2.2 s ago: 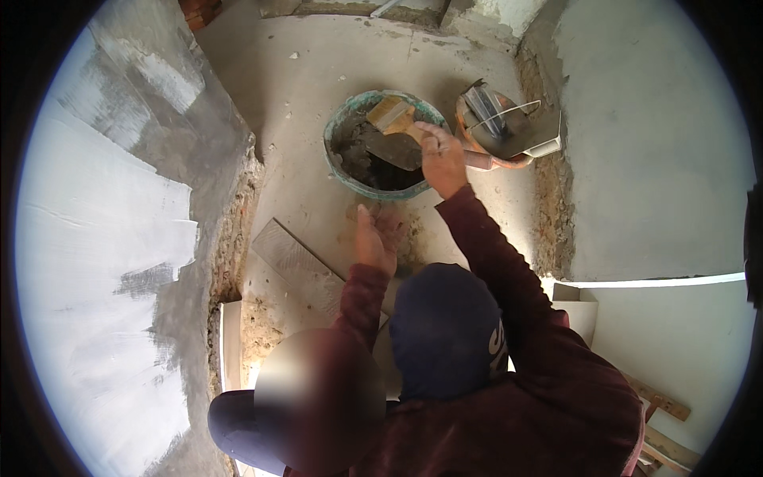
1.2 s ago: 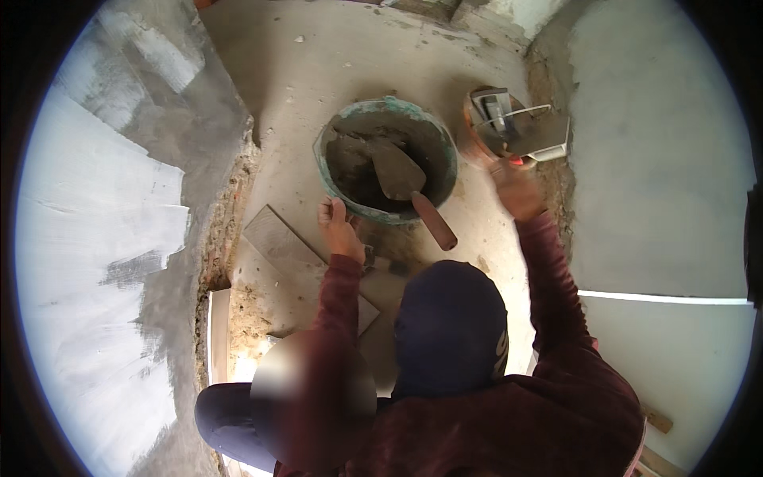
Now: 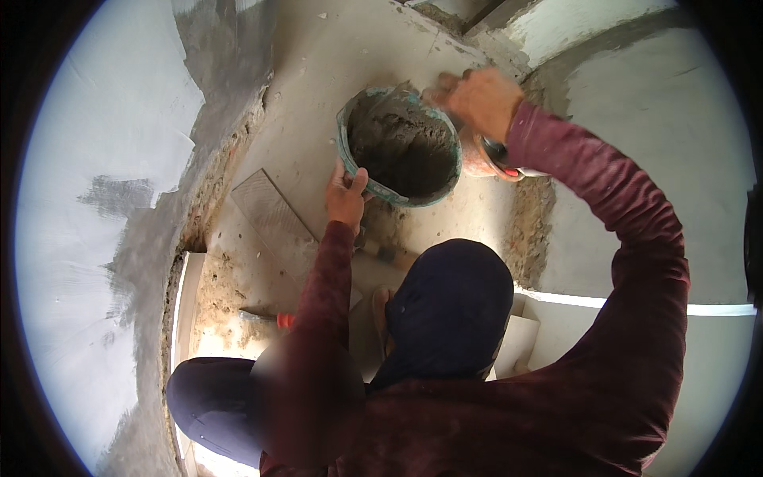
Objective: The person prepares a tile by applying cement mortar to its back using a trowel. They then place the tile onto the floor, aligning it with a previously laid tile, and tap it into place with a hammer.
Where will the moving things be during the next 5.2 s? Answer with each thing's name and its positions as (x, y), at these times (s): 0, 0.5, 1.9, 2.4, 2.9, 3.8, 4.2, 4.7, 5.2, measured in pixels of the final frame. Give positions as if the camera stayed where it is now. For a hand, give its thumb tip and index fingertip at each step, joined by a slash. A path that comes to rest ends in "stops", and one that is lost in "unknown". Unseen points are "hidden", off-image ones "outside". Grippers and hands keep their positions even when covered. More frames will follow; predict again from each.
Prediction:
green mortar bucket: (399, 147) (397, 147) (391, 148) (390, 148) (393, 147) (390, 149) (392, 149) (402, 151) (381, 154)
pointed steel trowel with wooden handle: (409, 97) (381, 131) (409, 111) (416, 134) (417, 165) (415, 154) (408, 150) (378, 92) (420, 136)
left hand: (363, 170)/(341, 156) (364, 174)/(346, 160) (353, 170)/(336, 158) (356, 168)/(340, 158) (355, 168)/(339, 155) (352, 168)/(338, 157) (334, 159)/(329, 151) (340, 154)/(339, 146) (344, 194)/(341, 200)
right hand: (453, 104)/(436, 97) (409, 123)/(398, 121) (476, 132)/(445, 119) (489, 159)/(457, 142) (472, 185)/(453, 172) (476, 171)/(452, 158) (466, 157)/(446, 148) (411, 102)/(414, 95) (482, 173)/(463, 157)

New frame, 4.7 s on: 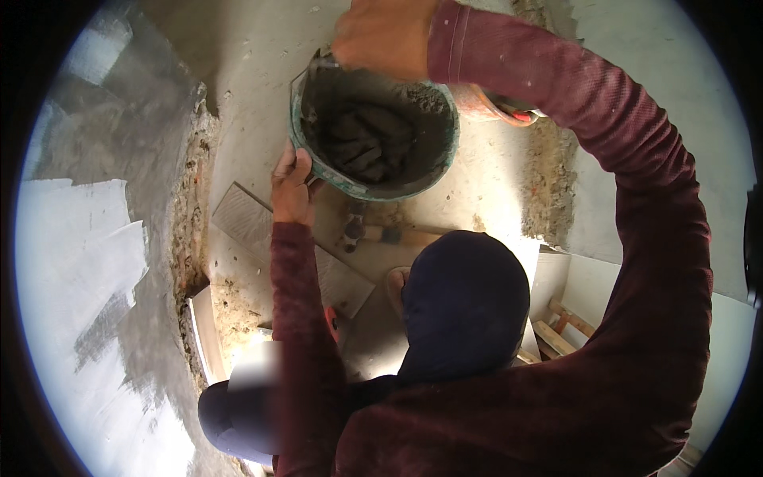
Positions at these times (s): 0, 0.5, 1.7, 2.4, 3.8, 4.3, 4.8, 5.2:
green mortar bucket: (374, 125) (352, 138) (339, 174) (352, 172) (338, 176) (343, 174) stops
pointed steel trowel with wooden handle: (325, 60) (386, 105) (387, 176) (375, 179) (368, 176) (359, 196) (375, 174) (368, 190)
left hand: (302, 148)/(302, 135) (320, 193)/(321, 196) (338, 246)/(335, 248) (351, 246)/(342, 232) (334, 238)/(336, 241) (339, 239)/(341, 240) stops
right hand: (361, 71)/(363, 59) (481, 147)/(451, 128) (429, 199)/(434, 190) (416, 207)/(420, 196) (409, 182)/(413, 167) (412, 223)/(398, 197) (416, 199)/(420, 191) (443, 232)/(428, 205)

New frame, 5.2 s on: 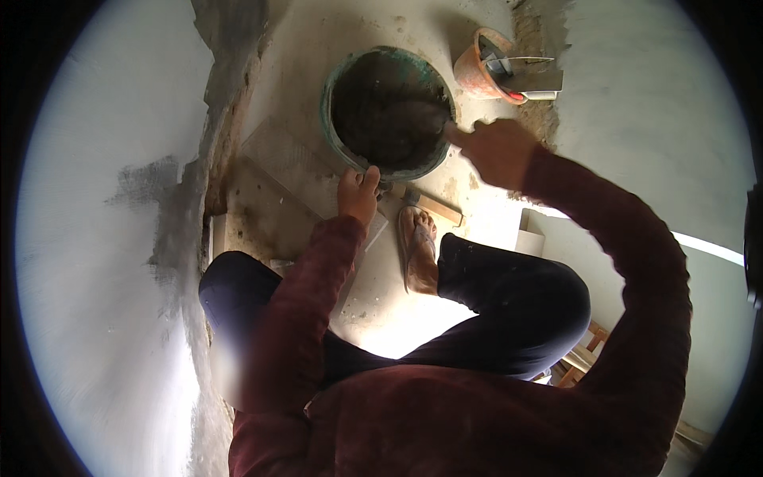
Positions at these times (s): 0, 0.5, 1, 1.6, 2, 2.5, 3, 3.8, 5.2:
green mortar bucket: (387, 113) (385, 112) (387, 109) (388, 108) (387, 105) (386, 106) (388, 106) (392, 103) (399, 94)
pointed steel trowel with wooden handle: (421, 119) (408, 118) (430, 108) (414, 94) (424, 113) (399, 103) (423, 80) (431, 116) (421, 95)
left hand: (377, 167)/(372, 173) (374, 165)/(369, 170) (374, 158)/(373, 165) (372, 155)/(369, 163) (356, 146)/(354, 156) (358, 148)/(356, 153) (361, 144)/(361, 144) (357, 134)/(360, 133) (348, 116)/(345, 122)
right hand: (475, 154)/(464, 136) (439, 133)/(440, 125) (463, 130)/(459, 122) (448, 114)/(432, 99) (479, 139)/(465, 127) (432, 106)/(429, 98) (459, 97)/(455, 89) (454, 132)/(457, 128) (472, 143)/(453, 119)

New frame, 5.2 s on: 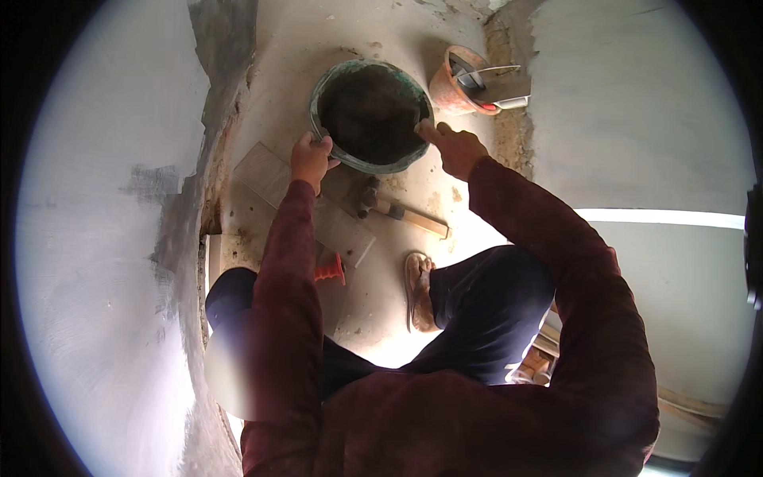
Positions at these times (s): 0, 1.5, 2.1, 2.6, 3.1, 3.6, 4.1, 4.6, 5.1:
green mortar bucket: (372, 116) (356, 122) (361, 119) (358, 118) (357, 118) (360, 118) (362, 117) (363, 119) (381, 113)
pointed steel trowel with wooden handle: (392, 114) (378, 133) (393, 125) (400, 127) (386, 102) (375, 130) (383, 132) (388, 117) (407, 112)
left hand: (327, 141)/(325, 147) (295, 129)/(292, 128) (296, 124)/(299, 125) (295, 123)/(297, 123) (298, 133)/(301, 133) (307, 139)/(306, 134) (315, 138)/(318, 132) (317, 137)/(321, 133) (351, 141)/(347, 130)
right hand: (444, 154)/(423, 134) (425, 135)/(413, 132) (437, 164)/(443, 155) (430, 166)/(437, 156) (420, 130)/(416, 116) (426, 137)/(415, 134) (424, 124)/(425, 118) (415, 110)/(422, 100) (433, 111)/(437, 102)

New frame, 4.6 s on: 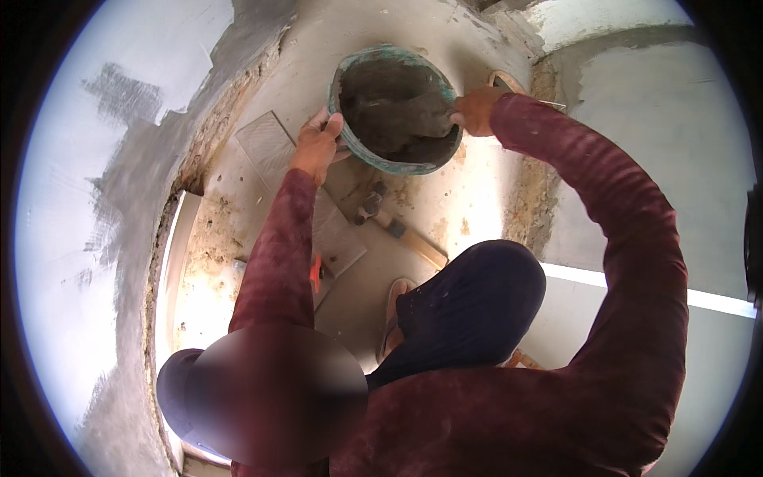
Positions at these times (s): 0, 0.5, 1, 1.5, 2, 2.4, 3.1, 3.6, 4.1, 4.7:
green mortar bucket: (395, 110) (414, 110) (431, 107) (431, 107) (439, 106) (458, 115) stops
pointed steel trowel with wooden handle: (422, 117) (445, 117) (445, 103) (446, 113) (430, 133) (434, 136) (447, 129) (446, 129) (458, 118) (510, 122)
long rectangular beige tile: (288, 173) (288, 173) (288, 173) (288, 173) (288, 173) (288, 173) (304, 195) (326, 205) (377, 153) (416, 122)
left hand: (339, 114)/(345, 112) (375, 129)/(374, 118) (382, 133)/(379, 124) (381, 134)/(381, 131) (380, 134)/(375, 127) (363, 150)/(325, 142) (306, 192)/(283, 189) (303, 178)/(312, 175) (287, 115)/(367, 96) (363, 112)/(404, 94)
right hand: (455, 117)/(464, 110) (473, 123)/(480, 116) (483, 124)/(480, 115) (481, 136)/(482, 130) (464, 147)/(467, 148) (478, 141)/(491, 156) (492, 159)/(476, 159) (489, 155)/(474, 152) (495, 157)/(478, 154) (557, 196)/(544, 175)

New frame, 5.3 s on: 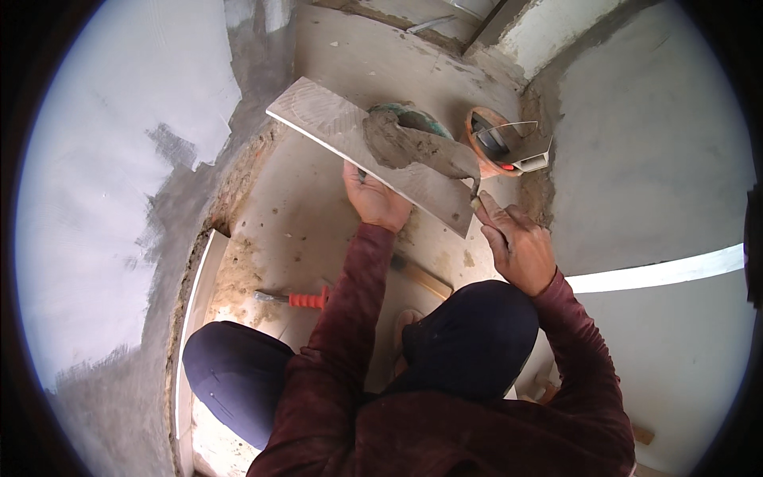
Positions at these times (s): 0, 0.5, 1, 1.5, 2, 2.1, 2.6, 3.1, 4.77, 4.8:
pointed steel trowel with wooden handle: (436, 155) (441, 158) (443, 158) (432, 179) (435, 186) (433, 187) (467, 189) (425, 116) (374, 116) (375, 117)
long rectangular beige tile: (374, 156) (372, 160) (391, 170) (413, 195) (412, 186) (409, 185) (393, 174) (386, 165) (391, 189) (391, 191)
left hand: (347, 154)/(382, 127) (347, 158)/(384, 131) (338, 157)/(373, 135) (345, 159)/(384, 146) (341, 156)/(375, 142) (341, 155)/(374, 141) (331, 146)/(367, 133) (339, 137)/(388, 134) (337, 157)/(387, 158) (338, 159)/(386, 159)
right hand: (487, 226)/(486, 191) (495, 235)/(494, 204) (496, 223)/(499, 190) (460, 228)/(465, 207) (458, 226)/(464, 211) (459, 227)/(464, 212) (504, 227)/(508, 213) (512, 156)/(488, 160) (404, 162)/(415, 155) (405, 164)/(415, 156)

